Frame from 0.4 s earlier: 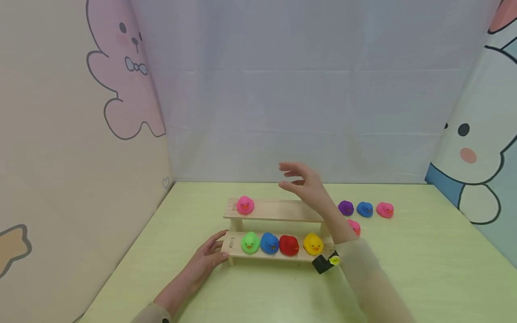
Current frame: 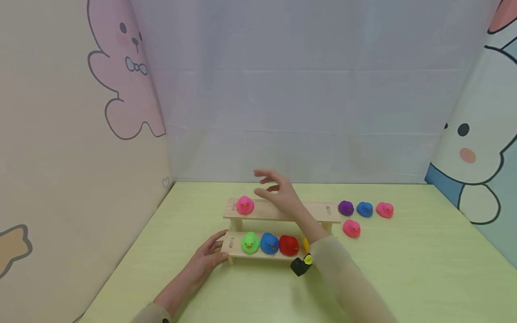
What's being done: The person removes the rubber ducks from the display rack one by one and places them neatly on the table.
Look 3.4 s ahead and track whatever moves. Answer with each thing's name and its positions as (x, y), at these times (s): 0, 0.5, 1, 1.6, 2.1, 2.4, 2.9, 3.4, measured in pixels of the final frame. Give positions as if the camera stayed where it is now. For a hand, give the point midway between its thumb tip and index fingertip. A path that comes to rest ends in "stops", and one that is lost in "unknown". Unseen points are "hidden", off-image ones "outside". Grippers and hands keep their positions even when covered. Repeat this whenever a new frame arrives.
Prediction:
right hand: (255, 181) (242, 197) (241, 204) stops

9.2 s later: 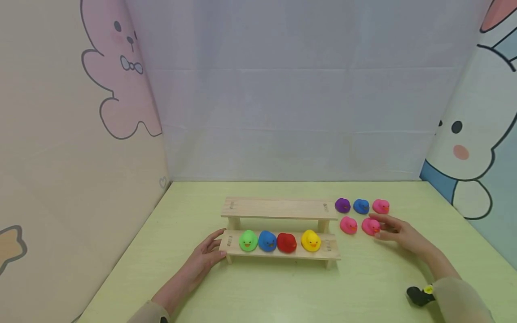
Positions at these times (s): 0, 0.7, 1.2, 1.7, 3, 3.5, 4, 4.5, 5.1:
yellow rubber duck: (311, 241) (311, 241) (311, 241) (311, 241) (311, 242) (316, 242) (341, 231) (380, 213) (397, 211)
right hand: (371, 223) (372, 213) (353, 212) (325, 228) (311, 242) (318, 242) (346, 232) (384, 215) (402, 212)

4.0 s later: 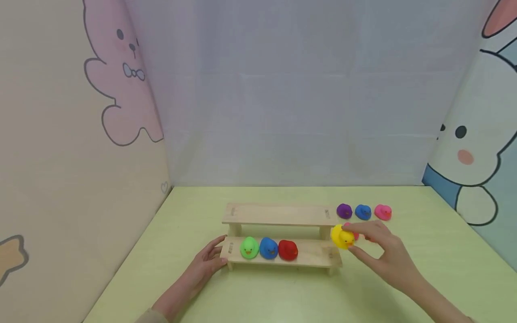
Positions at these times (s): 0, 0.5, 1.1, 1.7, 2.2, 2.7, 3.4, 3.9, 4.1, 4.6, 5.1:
yellow rubber duck: (343, 237) (382, 218) (399, 217) (401, 223) (401, 230) (398, 234) stops
right hand: (348, 239) (387, 222) (405, 219) (403, 224) (403, 228) (399, 232) stops

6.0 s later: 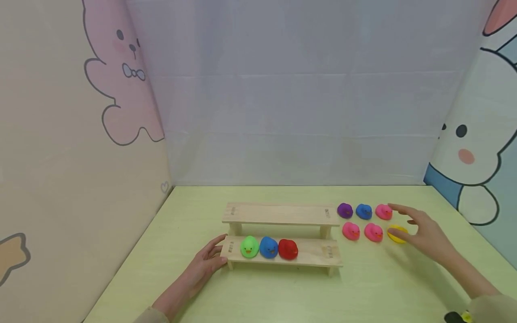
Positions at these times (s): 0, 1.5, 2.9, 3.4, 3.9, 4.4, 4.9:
right hand: (387, 218) (310, 227) (290, 249) (290, 249) (290, 249) (290, 249) (293, 253)

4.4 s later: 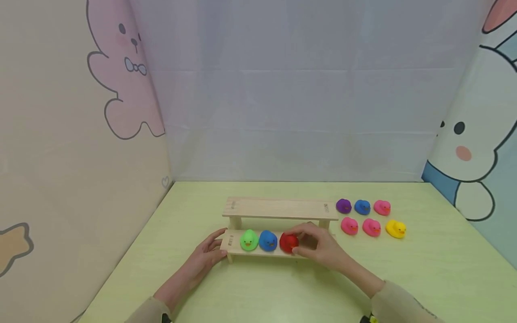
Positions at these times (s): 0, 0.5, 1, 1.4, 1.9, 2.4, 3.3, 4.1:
red rubber duck: (289, 243) (292, 247) (312, 239) (329, 229) (349, 223) (353, 233) (356, 251) (357, 251)
right hand: (289, 242) (291, 246) (314, 240) (333, 231) (352, 227) (356, 236) (356, 251) (355, 252)

